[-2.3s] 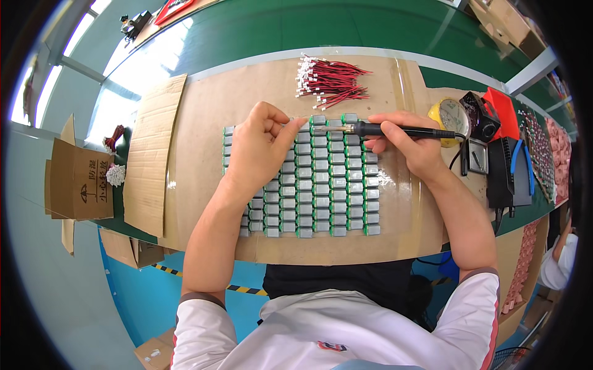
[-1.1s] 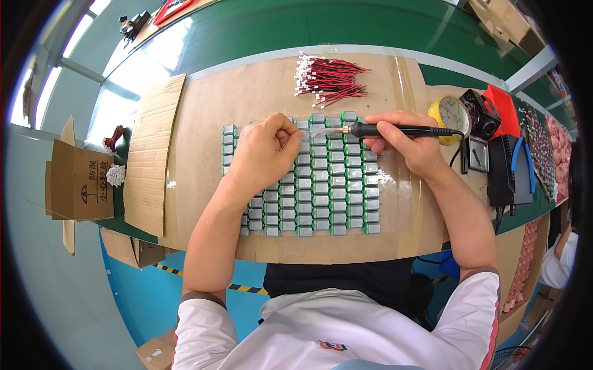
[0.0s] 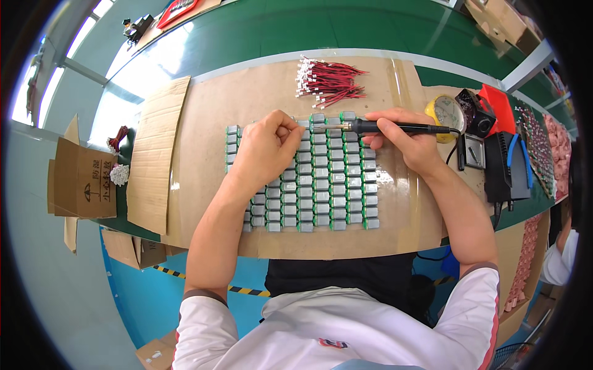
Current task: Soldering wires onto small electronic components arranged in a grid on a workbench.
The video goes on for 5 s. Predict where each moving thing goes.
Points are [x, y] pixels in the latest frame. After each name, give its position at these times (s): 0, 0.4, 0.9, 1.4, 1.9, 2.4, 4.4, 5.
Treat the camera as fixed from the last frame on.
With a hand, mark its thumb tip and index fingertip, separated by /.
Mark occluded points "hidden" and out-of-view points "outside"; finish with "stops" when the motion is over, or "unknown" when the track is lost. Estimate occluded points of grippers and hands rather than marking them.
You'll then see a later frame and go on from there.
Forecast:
black soldering iron: [376, 127] [391, 123] [384, 131] [378, 134] [371, 134] [379, 137] [377, 132] [377, 133]
left hand: [299, 130]/[291, 133] [283, 114]/[272, 125] [293, 133]/[287, 133] [295, 135]/[288, 133] [293, 138]/[286, 138] [290, 139]/[281, 141] [300, 136]/[292, 136] [301, 135]/[293, 134]
right hand: [380, 124]/[368, 119] [392, 121]/[377, 112] [388, 127]/[374, 122] [382, 132]/[370, 126] [376, 133]/[365, 126] [374, 135]/[362, 131] [380, 129]/[368, 123] [384, 129]/[369, 122]

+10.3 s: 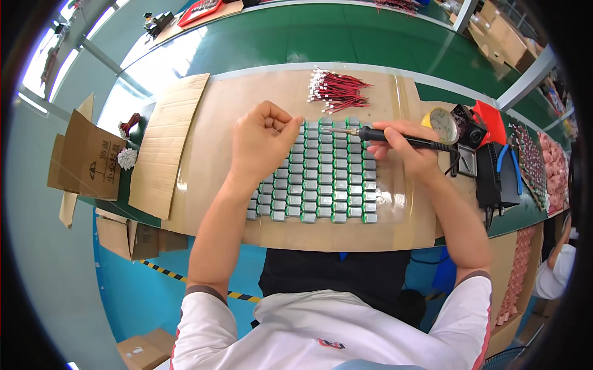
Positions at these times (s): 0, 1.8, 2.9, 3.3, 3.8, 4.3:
thin solder wire: [304, 118] [312, 144] [314, 145] [315, 143] [312, 141] [311, 139]
left hand: [296, 120]/[287, 125] [306, 147]/[300, 147] [308, 147]/[301, 145] [308, 147]/[302, 147] [306, 143]/[300, 142] [305, 139]/[294, 142]
right hand: [388, 134]/[375, 128] [384, 142]/[372, 137] stops

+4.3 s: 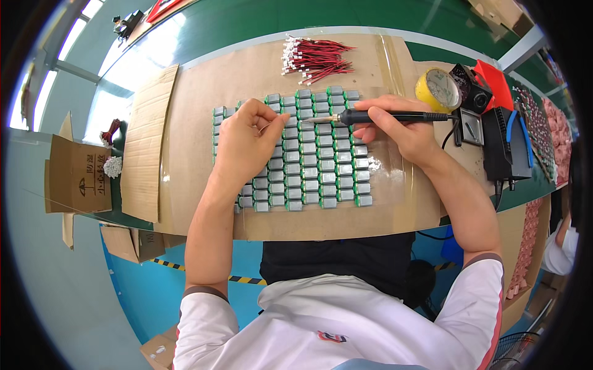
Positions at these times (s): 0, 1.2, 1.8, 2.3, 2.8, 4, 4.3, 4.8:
thin solder wire: [290, 116] [293, 127] [295, 127] [297, 128] [287, 119] [288, 127] [289, 132] [291, 133]
left hand: [283, 118]/[272, 122] [284, 133]/[280, 135] [288, 131]/[282, 134] [289, 132]/[284, 133] [280, 123]/[273, 125] [282, 132]/[277, 133] [281, 137]/[278, 136] [283, 138]/[280, 138]

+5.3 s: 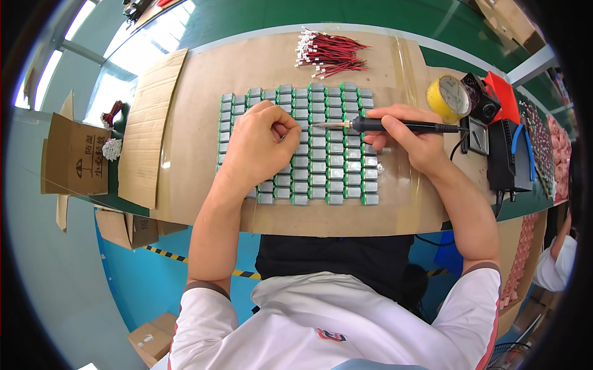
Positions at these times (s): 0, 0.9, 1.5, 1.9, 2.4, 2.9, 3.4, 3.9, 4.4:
thin solder wire: [302, 127] [303, 127] [301, 119] [299, 110] [300, 130] [301, 130] [303, 130] [305, 130] [299, 114]
left hand: [293, 131]/[289, 131] [295, 131]/[291, 130] [294, 121]/[290, 120] [291, 116]/[282, 120] [292, 132]/[288, 133] [292, 132]/[289, 133] [295, 132]/[289, 133] [297, 132]/[290, 133] [292, 119]/[287, 120]

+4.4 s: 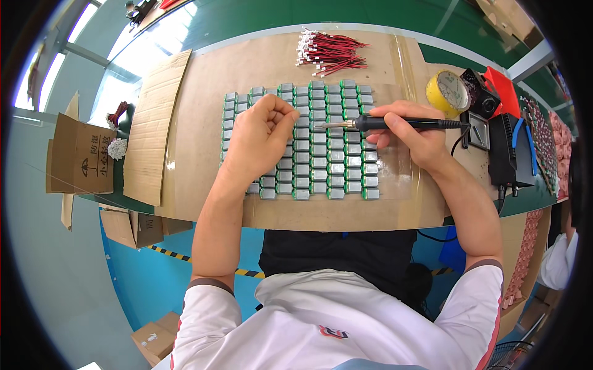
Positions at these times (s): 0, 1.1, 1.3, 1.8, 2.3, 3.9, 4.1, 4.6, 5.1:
black soldering iron: [383, 123] [380, 128] [380, 128] [380, 127] [380, 127] [381, 142] stops
thin solder wire: [300, 112] [303, 132] [304, 132] [307, 131] [308, 131] [301, 140] stops
left hand: [293, 117]/[289, 118] [295, 135]/[293, 135] [295, 136]/[293, 135] [297, 136]/[295, 135] [299, 135]/[296, 134] [291, 145]/[292, 145] [292, 145]/[292, 145] stops

